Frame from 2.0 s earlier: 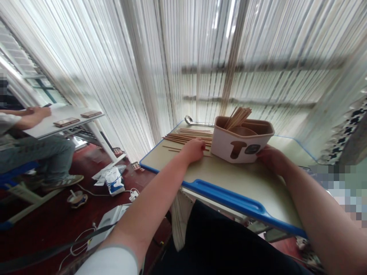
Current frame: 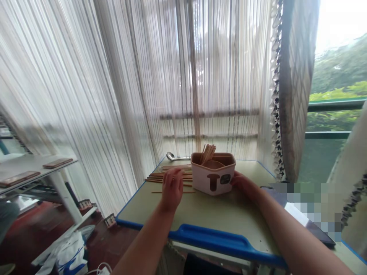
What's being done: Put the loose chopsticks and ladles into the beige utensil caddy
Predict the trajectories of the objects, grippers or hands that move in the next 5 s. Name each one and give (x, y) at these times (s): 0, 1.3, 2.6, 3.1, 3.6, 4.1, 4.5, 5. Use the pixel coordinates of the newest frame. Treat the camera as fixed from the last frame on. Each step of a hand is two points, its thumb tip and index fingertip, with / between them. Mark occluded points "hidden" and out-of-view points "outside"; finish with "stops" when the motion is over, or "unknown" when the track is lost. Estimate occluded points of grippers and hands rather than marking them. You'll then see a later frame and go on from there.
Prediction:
left hand: (181, 176)/(185, 171) (162, 167)/(157, 166) (197, 158)/(197, 154) (202, 162)/(200, 153) (201, 160)/(203, 154) (202, 166)/(206, 160) (190, 166)/(191, 167) (193, 195)/(193, 192)

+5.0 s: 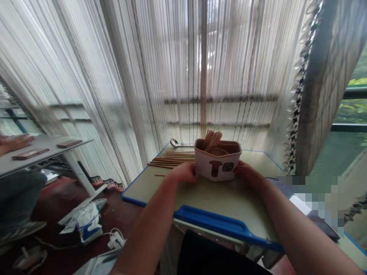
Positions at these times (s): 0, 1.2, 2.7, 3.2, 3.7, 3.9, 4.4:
short pale chopstick: (163, 176) (189, 153) (195, 152) (201, 152) (216, 134) hidden hidden
left hand: (194, 182)/(195, 179) (189, 147)/(189, 147) (198, 151)/(196, 150) (203, 156)/(207, 152) (215, 141)/(205, 128) (216, 145)/(204, 130) (209, 144)/(201, 141)

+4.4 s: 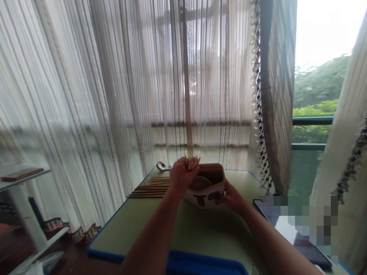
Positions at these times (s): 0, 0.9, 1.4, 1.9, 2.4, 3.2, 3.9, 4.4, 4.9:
beige utensil caddy: (206, 187) (204, 189) (200, 189) (200, 186) (203, 186) (203, 186) (214, 184) (219, 187) (217, 191)
bundle of short pale chopsticks: (192, 164) (189, 165) (188, 165) (174, 162) (182, 163) (180, 161) (194, 165) (196, 167) (196, 168)
right hand: (219, 200)/(213, 181) (219, 202)/(213, 187) (209, 201)/(207, 181) (214, 200)/(211, 184) (216, 201)/(212, 185) (218, 199)/(213, 186) (227, 195)/(221, 185) (234, 199)/(228, 191) (235, 204)/(224, 194)

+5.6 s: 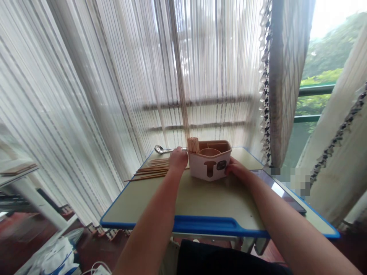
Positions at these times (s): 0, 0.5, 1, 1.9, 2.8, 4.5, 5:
long brown wooden chopstick: hidden hidden hidden (164, 174) (205, 172) (237, 146) (237, 145)
left hand: (183, 153)/(181, 151) (182, 165)/(183, 165) (184, 167)/(185, 166) (190, 172)/(193, 172) (205, 173)/(206, 170) (204, 176)/(200, 174) (208, 167)/(193, 148)
right hand: (226, 170)/(221, 162) (226, 168)/(221, 160) (226, 161)/(220, 156) (232, 159)/(233, 156) (213, 170)/(212, 174) (231, 146)/(230, 151) (232, 146)/(230, 151)

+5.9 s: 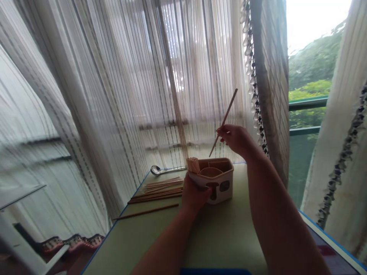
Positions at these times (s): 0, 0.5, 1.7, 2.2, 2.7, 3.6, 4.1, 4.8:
long brown wooden chopstick: (223, 122) (218, 127) (207, 144) (203, 151) (209, 150) (227, 156) stops
long brown wooden chopstick: hidden hidden hidden hidden hidden (155, 195) (155, 195) (163, 185)
left hand: (209, 187)/(194, 172) (208, 185)/(187, 168) (206, 183)/(187, 167) (208, 184)/(189, 167) (208, 183)/(189, 167) (180, 191)/(182, 189) (182, 191)/(184, 188) (174, 175)/(177, 172)
right hand: (215, 130)/(216, 133) (214, 136)/(213, 136) (209, 153)/(209, 153) (204, 155)/(203, 152) (209, 151)/(209, 153) (209, 150)/(214, 151) (204, 150)/(209, 150) (196, 157)/(200, 155)

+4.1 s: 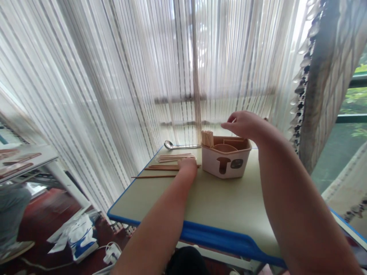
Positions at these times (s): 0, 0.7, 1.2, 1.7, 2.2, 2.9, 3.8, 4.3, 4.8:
long brown wooden chopstick: (169, 166) (176, 157) (191, 146) (220, 122) (232, 116) (251, 106) (239, 128) (243, 128) (241, 137)
left hand: (193, 166)/(194, 164) (187, 149)/(190, 147) (197, 143)/(198, 137) (201, 146)/(201, 145) (204, 147)/(204, 146) (214, 154)/(203, 142) (216, 158)/(201, 141) (213, 156)/(199, 141) (192, 164)/(190, 162)
right hand: (222, 126)/(227, 128) (213, 132)/(217, 132) (202, 129)/(204, 131) (244, 91)/(240, 95) (223, 117)/(223, 123) (245, 108)/(242, 114) (239, 119)/(239, 114) (250, 118)/(246, 115) (229, 126)/(225, 124)

